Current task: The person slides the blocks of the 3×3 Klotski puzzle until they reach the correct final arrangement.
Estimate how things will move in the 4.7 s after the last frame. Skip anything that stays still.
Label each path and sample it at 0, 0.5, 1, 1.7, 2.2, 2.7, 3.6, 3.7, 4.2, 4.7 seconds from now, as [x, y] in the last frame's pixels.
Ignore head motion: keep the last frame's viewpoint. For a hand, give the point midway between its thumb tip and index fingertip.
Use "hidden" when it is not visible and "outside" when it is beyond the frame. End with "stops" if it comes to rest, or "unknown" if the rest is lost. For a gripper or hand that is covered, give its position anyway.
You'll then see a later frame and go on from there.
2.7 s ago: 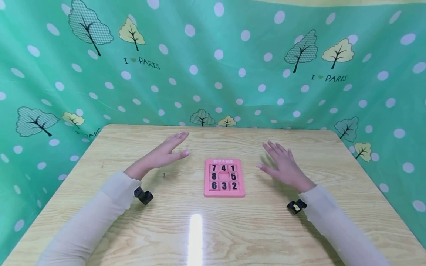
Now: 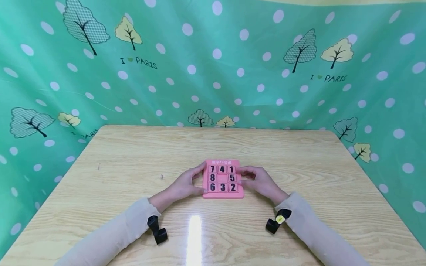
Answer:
pink number 5 tile: [232, 178] [232, 178] [229, 178] [222, 178] stops
right hand: [235, 178] [235, 178] [232, 178] [225, 178] [225, 177] [231, 175] [233, 170] stops

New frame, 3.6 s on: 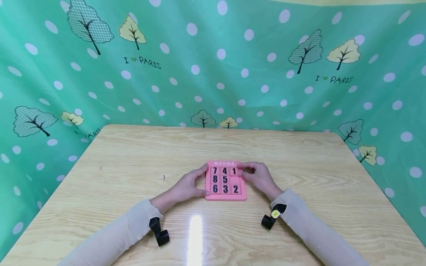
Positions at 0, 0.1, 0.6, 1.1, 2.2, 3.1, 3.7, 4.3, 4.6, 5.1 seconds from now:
pink number 1 tile: [234, 171] [234, 171] [234, 172] [235, 172] [234, 172] [235, 177] [235, 181] stops
right hand: [236, 171] [236, 172] [237, 172] [236, 172] [234, 173] [234, 177] [235, 180] [228, 172] [223, 170] [219, 170]

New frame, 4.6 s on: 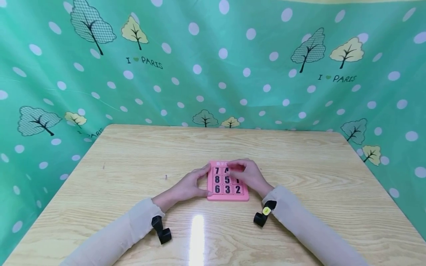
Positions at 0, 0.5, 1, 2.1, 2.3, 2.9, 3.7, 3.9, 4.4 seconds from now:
pink number 4 tile: [227, 171] [227, 171] [227, 171] [228, 171] [229, 171] [233, 171] [236, 171] stops

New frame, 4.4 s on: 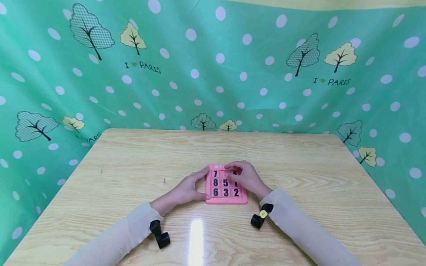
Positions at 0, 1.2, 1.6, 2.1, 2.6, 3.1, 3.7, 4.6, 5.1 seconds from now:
pink number 7 tile: [216, 174] [216, 173] [215, 173] [216, 173] [215, 173] [219, 174] [225, 174] stops
right hand: [222, 173] [208, 171] [208, 172] [208, 172] [208, 173] [212, 173] [218, 174] [219, 177] [218, 181]

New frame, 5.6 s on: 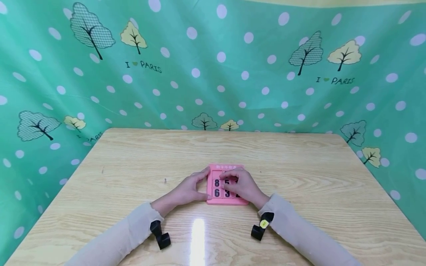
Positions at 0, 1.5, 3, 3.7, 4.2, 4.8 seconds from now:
pink number 8 tile: [217, 183] [217, 175] stops
right hand: [218, 183] [218, 176] [217, 181] [218, 193] stops

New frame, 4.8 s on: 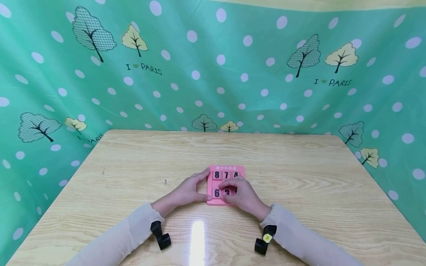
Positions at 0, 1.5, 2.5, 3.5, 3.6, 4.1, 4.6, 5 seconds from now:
pink number 6 tile: [217, 193] [217, 184] stops
pink number 3 tile: [227, 194] [227, 194] [227, 194] [226, 194] [226, 194] [223, 194] [219, 194] [217, 194]
right hand: [218, 195] [217, 184] [227, 194] [229, 196] [228, 196] [225, 196] [221, 195] [219, 196]

